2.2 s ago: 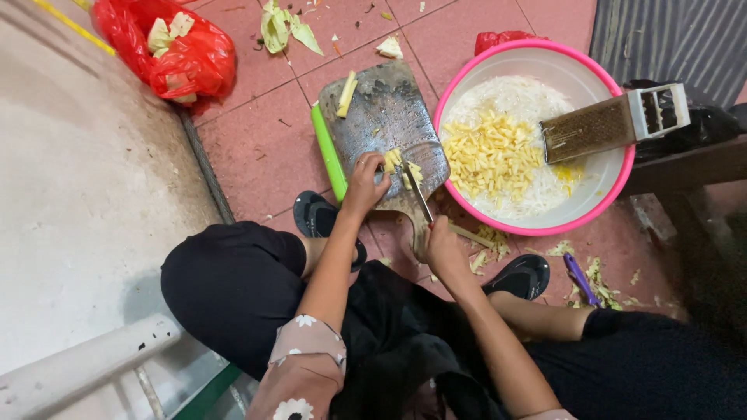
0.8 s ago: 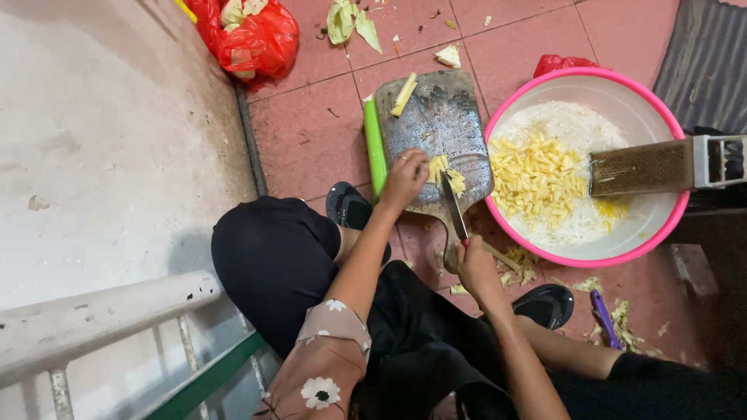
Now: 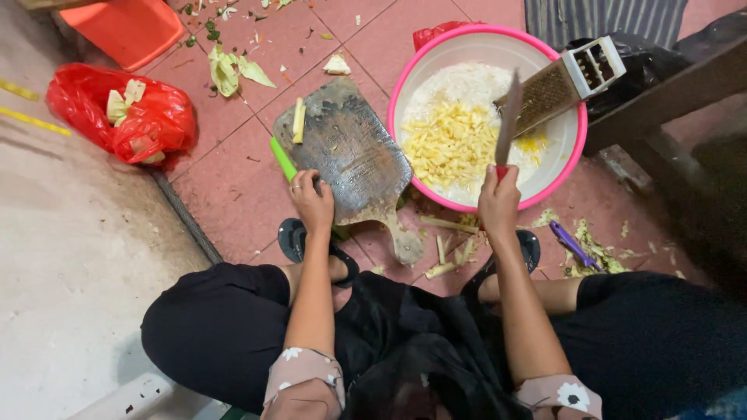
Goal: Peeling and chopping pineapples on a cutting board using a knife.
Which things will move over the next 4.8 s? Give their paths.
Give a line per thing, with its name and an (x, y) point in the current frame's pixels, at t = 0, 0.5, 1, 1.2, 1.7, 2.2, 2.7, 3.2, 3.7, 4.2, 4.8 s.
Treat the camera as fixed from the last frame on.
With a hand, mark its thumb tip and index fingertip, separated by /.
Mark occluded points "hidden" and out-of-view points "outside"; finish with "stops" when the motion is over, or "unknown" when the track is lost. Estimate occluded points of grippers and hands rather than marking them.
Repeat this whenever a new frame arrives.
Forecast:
wooden paddle cutting board: (343, 152) (347, 109) (347, 109) (347, 109) (347, 109) (347, 109) (347, 109) (347, 109) (282, 168) (297, 137) hidden
red-handled knife: (507, 131) (471, 139) (471, 126) (472, 127) (552, 121) (477, 78) (476, 106) (499, 96) (295, 145) (671, 231) (538, 233)
long pineapple strip: (299, 120) (299, 120) (293, 78) (295, 87) (358, 72) (358, 72) (358, 47) hidden hidden hidden hidden
left hand: (324, 185)/(319, 173) (346, 139)/(341, 134) (305, 100)/(282, 88) (292, 102)/(285, 101) (483, 95)/(471, 75) (356, 83)/(346, 59) (344, 106)/(332, 113) (430, 142)/(422, 133) (329, 210)/(334, 210) (334, 198)/(333, 190) (332, 63)/(335, 54)
right hand: (491, 166)/(495, 172) (463, 165)/(471, 177) (464, 158)/(472, 163) (462, 162)/(468, 167) (523, 157)/(525, 154) (481, 113)/(484, 113) (484, 109)/(487, 113) (484, 136)/(486, 137) (324, 224)/(337, 207) (644, 301)/(652, 296) (543, 263)/(542, 270)

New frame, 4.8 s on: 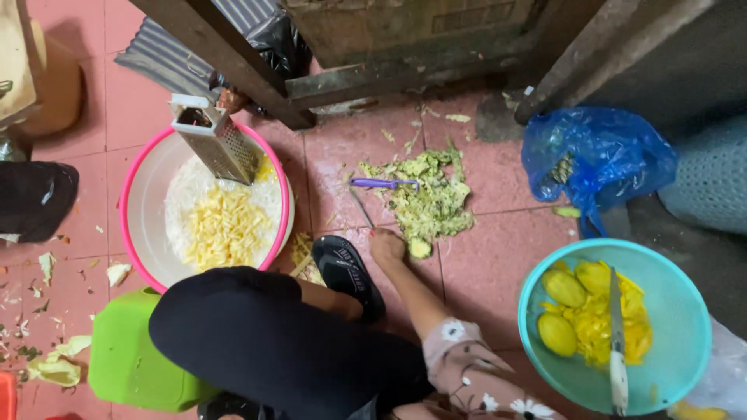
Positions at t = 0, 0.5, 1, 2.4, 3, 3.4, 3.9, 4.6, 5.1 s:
wooden paddle cutting board: hidden hidden outside (326, 203) (339, 190) (339, 189) (338, 192) (331, 185) (331, 185)
red-handled knife: (363, 210) (412, 172) (412, 240) (405, 188) (405, 178) stops
small whole pineapple: (563, 169) (563, 169) (563, 169) (563, 169) (563, 169) (563, 169) (547, 176) (519, 189) (358, 194)
blue plastic bag: (596, 160) (596, 160) (596, 160) (596, 160) (587, 130) (582, 108) (560, 136) (514, 141) (514, 141)
purple peeler: (379, 183) (401, 135) (413, 124) stops
pile of pineapple peelings: (427, 198) (444, 165) stops
right hand: (372, 231)/(380, 232) (410, 197)/(420, 203) (405, 265)/(416, 266) (412, 210)/(419, 196) (570, 144)/(568, 157) (648, 79)/(637, 87) (546, 150)/(580, 118) (506, 164)/(536, 148) (328, 223)/(344, 140)

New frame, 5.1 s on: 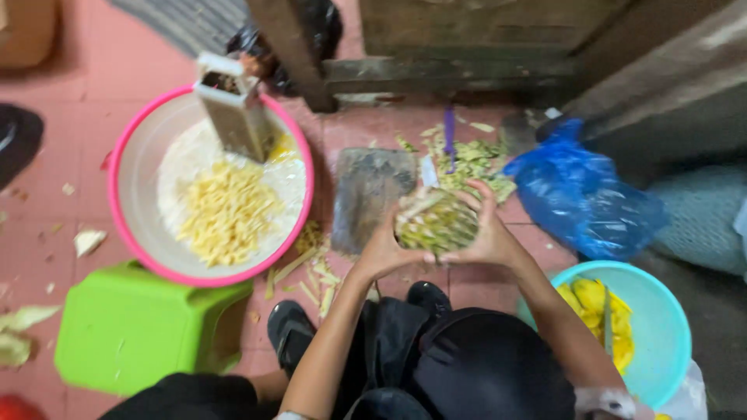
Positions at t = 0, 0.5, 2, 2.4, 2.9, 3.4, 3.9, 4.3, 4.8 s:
red-handled knife: (430, 173) (430, 173) (417, 200) (417, 207) (402, 207) (389, 218) (377, 210) (411, 234) (429, 233)
small whole pineapple: (437, 222) (363, 220) (388, 218) (387, 215) (387, 218) (380, 217) (377, 222) (390, 225) (392, 228)
blue plastic bag: (584, 198) (587, 191) (594, 210) stops
left hand: (442, 261)/(412, 199) (362, 229)/(333, 214) (402, 246)/(363, 203) (399, 238)/(362, 208) (399, 240)/(363, 211) (389, 241)/(359, 212) (388, 243)/(360, 215) (394, 253)/(364, 213) (397, 252)/(370, 215)
right hand: (445, 263)/(472, 179) (537, 192)/(570, 179) (424, 244)/(433, 240) (430, 252)/(441, 252) (423, 238)/(422, 238) (406, 231)/(404, 229) (401, 227)/(400, 226) (422, 260)/(425, 251) (415, 271)/(422, 263)

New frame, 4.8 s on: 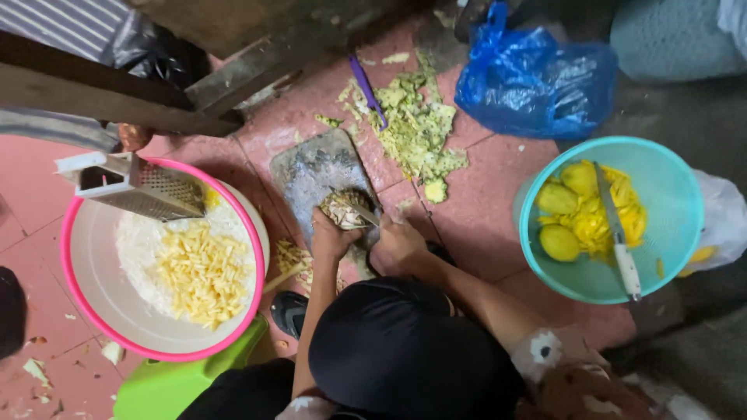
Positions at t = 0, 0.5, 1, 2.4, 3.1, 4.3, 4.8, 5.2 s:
red-handled knife: (362, 211) (371, 218) (371, 214) (355, 196) (361, 201) (384, 191) (369, 219) (372, 213)
small whole pineapple: (347, 209) (348, 211) (348, 211) (350, 212) (350, 216) (348, 220) (338, 220) (335, 219)
left hand: (360, 231)/(319, 209) (361, 233)/(319, 210) (362, 234)/(319, 210) (365, 234)/(321, 211) (363, 237)/(323, 212) (351, 246)/(325, 204) (372, 239)/(315, 215) (367, 244)/(309, 219)
right hand: (382, 241)/(387, 229) (398, 233)/(398, 230) (393, 232)/(395, 225) (381, 215)/(381, 212) (388, 221)/(389, 213) (402, 200)/(411, 187) (399, 241)/(403, 231) (398, 238)/(406, 225)

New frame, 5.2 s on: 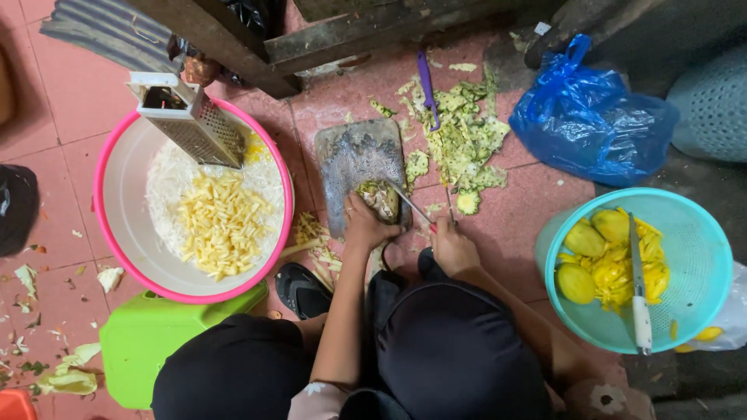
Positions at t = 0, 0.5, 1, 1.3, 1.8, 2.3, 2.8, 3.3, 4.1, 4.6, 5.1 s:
red-handled knife: (412, 205) (408, 217) (390, 201) (383, 195) (379, 192) (384, 198) (388, 192) (396, 205) (399, 212) (395, 202) (394, 201)
small whole pineapple: (377, 201) (379, 199) (379, 199) (381, 200) (380, 203) (384, 204) (386, 204) (383, 206) (387, 210) stops
left hand: (403, 232)/(351, 194) (396, 219)/(352, 192) (394, 225)/(352, 194) (397, 226)/(354, 196) (390, 225)/(361, 203) (395, 226)/(366, 206) (393, 229)/(363, 204) (392, 230)/(361, 203) (393, 235)/(361, 204) stops
right hand: (432, 236)/(442, 225) (431, 240)/(444, 236) (421, 221)/(419, 218) (413, 216)/(411, 215) (401, 209)/(400, 208) (414, 215)/(410, 219) (417, 217)/(415, 218) (423, 222)/(420, 224) (416, 234)/(418, 231) (414, 232)/(418, 223) (409, 226)/(420, 219)

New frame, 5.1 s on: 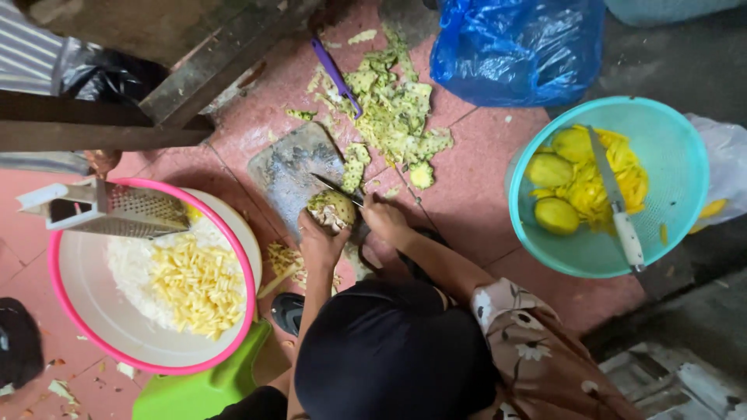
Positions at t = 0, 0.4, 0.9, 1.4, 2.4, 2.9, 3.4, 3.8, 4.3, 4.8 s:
red-handled knife: (341, 190) (368, 178) (343, 216) (341, 216) (318, 196) (316, 199) (322, 195) (351, 210) (349, 208) (347, 201)
slice of pineapple peel: (353, 175) (354, 165) stops
left hand: (349, 231)/(307, 211) (341, 251)/(302, 207) (341, 226)/(301, 222) stops
right hand: (364, 210)/(374, 197) (388, 201)/(395, 176) (382, 230)/(385, 219) (374, 229)/(377, 220) (359, 210)/(355, 211) (356, 207)/(355, 209) (355, 206)/(355, 207) (376, 218)/(379, 213) (375, 215)/(374, 211) (376, 219)/(383, 212)

